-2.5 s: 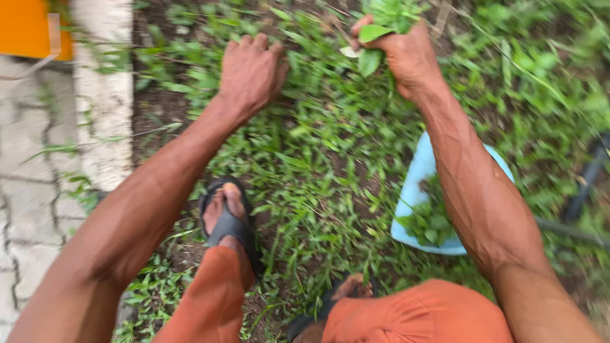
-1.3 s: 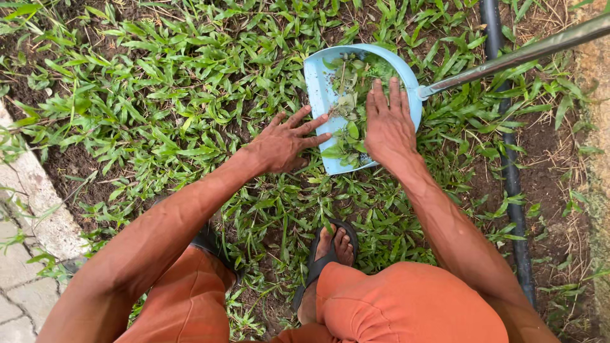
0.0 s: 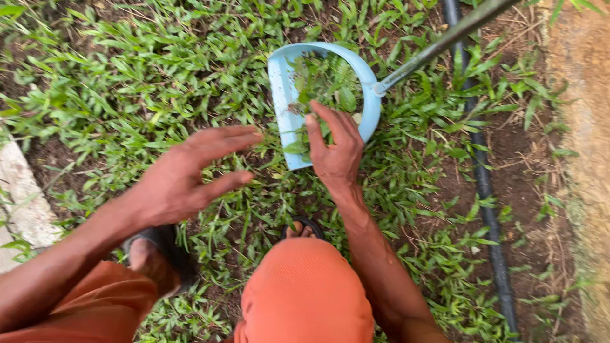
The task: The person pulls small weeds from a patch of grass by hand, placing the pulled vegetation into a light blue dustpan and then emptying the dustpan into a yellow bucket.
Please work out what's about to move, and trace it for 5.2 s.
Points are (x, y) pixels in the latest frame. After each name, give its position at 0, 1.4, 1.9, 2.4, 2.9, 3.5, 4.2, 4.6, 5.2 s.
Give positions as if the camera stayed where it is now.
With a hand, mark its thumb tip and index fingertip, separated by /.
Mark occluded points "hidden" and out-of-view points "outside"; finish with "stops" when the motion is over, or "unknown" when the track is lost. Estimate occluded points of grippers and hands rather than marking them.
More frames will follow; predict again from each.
left hand: (250, 182)/(262, 139) outside unknown
right hand: (310, 119)/(314, 104) (239, 236)/(241, 237) (173, 221)/(177, 220) outside (59, 60)/(45, 56) (54, 45)/(43, 25) outside (45, 7)/outside outside

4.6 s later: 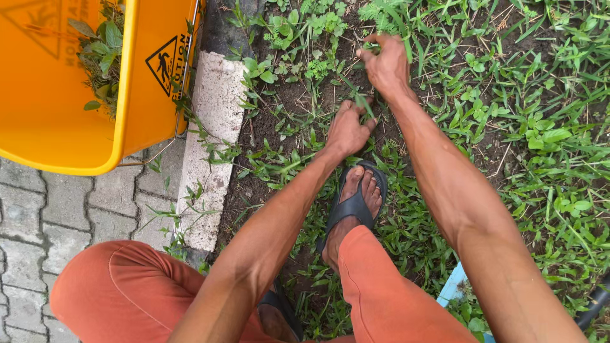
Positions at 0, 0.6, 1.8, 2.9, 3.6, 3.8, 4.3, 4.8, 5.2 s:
bunch of small leafy weeds: (381, 46) (421, 30) (357, 60) (348, 57) (350, 74) (360, 71) (342, 82) (394, 59) (345, 82)
left hand: (374, 123)/(367, 99) (396, 122)/(382, 87) (311, 108)/(294, 86) (316, 109)/(293, 82) (317, 109)/(293, 82) (315, 111)/(294, 83) (317, 113)/(307, 86) (313, 117)/(311, 98) (321, 123)/(314, 115)
right hand: (359, 49)/(366, 37) (402, 32)/(400, 21) (342, 65)/(338, 57) (327, 87)/(328, 70) (342, 83)/(337, 81) (346, 81)/(340, 79) (325, 105)/(326, 88) (364, 59)/(367, 57) (338, 105)/(330, 96)

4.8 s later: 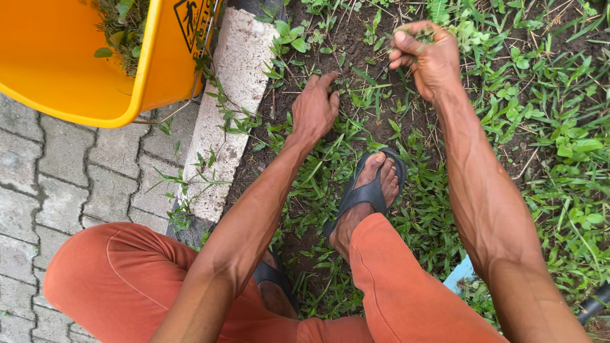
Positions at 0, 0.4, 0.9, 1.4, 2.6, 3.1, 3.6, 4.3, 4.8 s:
bunch of small leafy weeds: (434, 36) (372, 58) (394, 59) (464, 38) (426, 43) (368, 52) (368, 45) (459, 81) (420, 84)
left hand: (335, 95)/(333, 74) (343, 103)/(335, 93) (340, 106)/(334, 95) (339, 104)/(337, 89) (344, 104)/(343, 78) (335, 103)/(343, 76) (333, 104)/(341, 74) (349, 104)/(354, 89) (350, 97)/(347, 78)
right hand: (400, 34)/(404, 31) (361, 83)/(353, 72) (367, 74)/(364, 74) (418, 45)/(416, 37) (378, 53)/(375, 44) (352, 72)/(347, 63) (352, 58)/(351, 59) (408, 81)/(413, 74) (396, 89)/(398, 83)

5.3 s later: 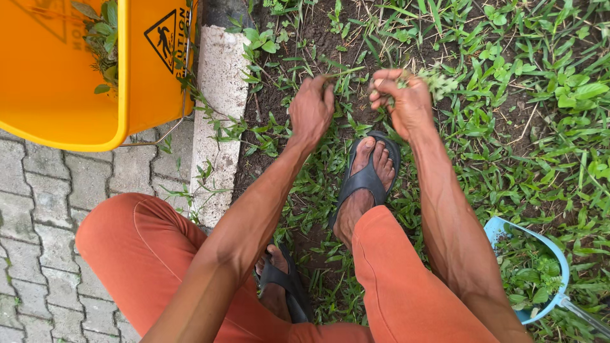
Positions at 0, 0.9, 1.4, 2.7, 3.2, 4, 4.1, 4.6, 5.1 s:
bunch of small leafy weeds: (424, 82) (391, 28) (344, 0) (370, 11) (372, 4) (351, 1) (353, 1) outside outside
left hand: (330, 88)/(328, 78) (295, 65)/(294, 68) (299, 56)/(296, 47) (311, 74)/(317, 76) (326, 67)/(321, 76) (301, 14)/(300, 14) (295, 11)/(295, 12) outside (271, 27)/(273, 26)
right hand: (378, 83)/(377, 76) (354, 39)/(351, 32) (332, 15)/(326, 0) (338, 18)/(341, 9) (340, 18)/(341, 11) (325, 9)/outside (326, 5)/(330, 0) (326, 4)/outside (334, 20)/(331, 9)

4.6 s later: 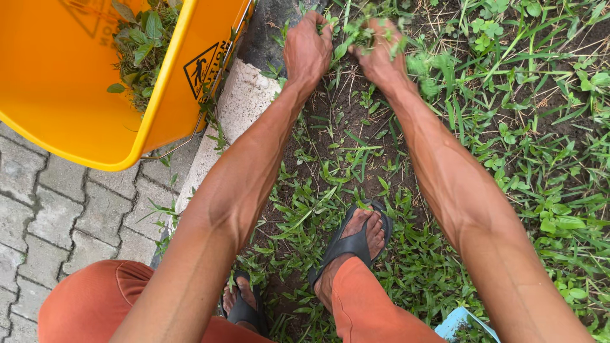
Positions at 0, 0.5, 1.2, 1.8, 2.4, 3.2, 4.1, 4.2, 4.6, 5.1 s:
bunch of small leafy weeds: (374, 36) (397, 38) (365, 55) (498, 34) (340, 64) (369, 66) (365, 86) (365, 93) (365, 92) (334, 98)
left hand: (327, 24)/(323, 26) (310, 50)/(311, 49) (301, 59)/(311, 70) (364, 117)/(357, 105) (367, 127)/(360, 111) (319, 117)/(305, 95) (304, 108)/(296, 89) (306, 108)/(302, 89) (312, 111)/(313, 95) (302, 110)/(298, 87)
right hand: (364, 43)/(365, 32) (372, 59)/(372, 49) (348, 59)/(356, 59) (444, 52)/(460, 33) (347, 70)/(340, 59) (346, 81)/(345, 66) (342, 94)/(358, 88) (343, 98)/(362, 93) (343, 101)/(344, 93) (328, 107)/(333, 100)

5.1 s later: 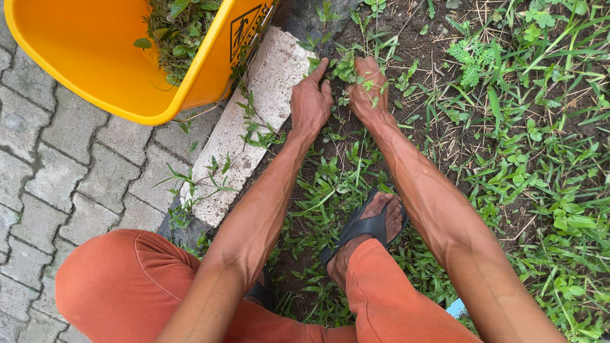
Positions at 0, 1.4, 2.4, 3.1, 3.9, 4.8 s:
bunch of small leafy weeds: (357, 72) (335, 78) (446, 52) outside outside outside
left hand: (325, 82)/(323, 56) (298, 77)/(293, 81) (345, 73)/(337, 57) (314, 63)/(302, 58) (376, 44)/(364, 30) (357, 78)/(347, 58)
right hand: (350, 81)/(357, 74) (333, 74)/(336, 62) (412, 44)/(418, 43) (399, 3)/outside outside outside

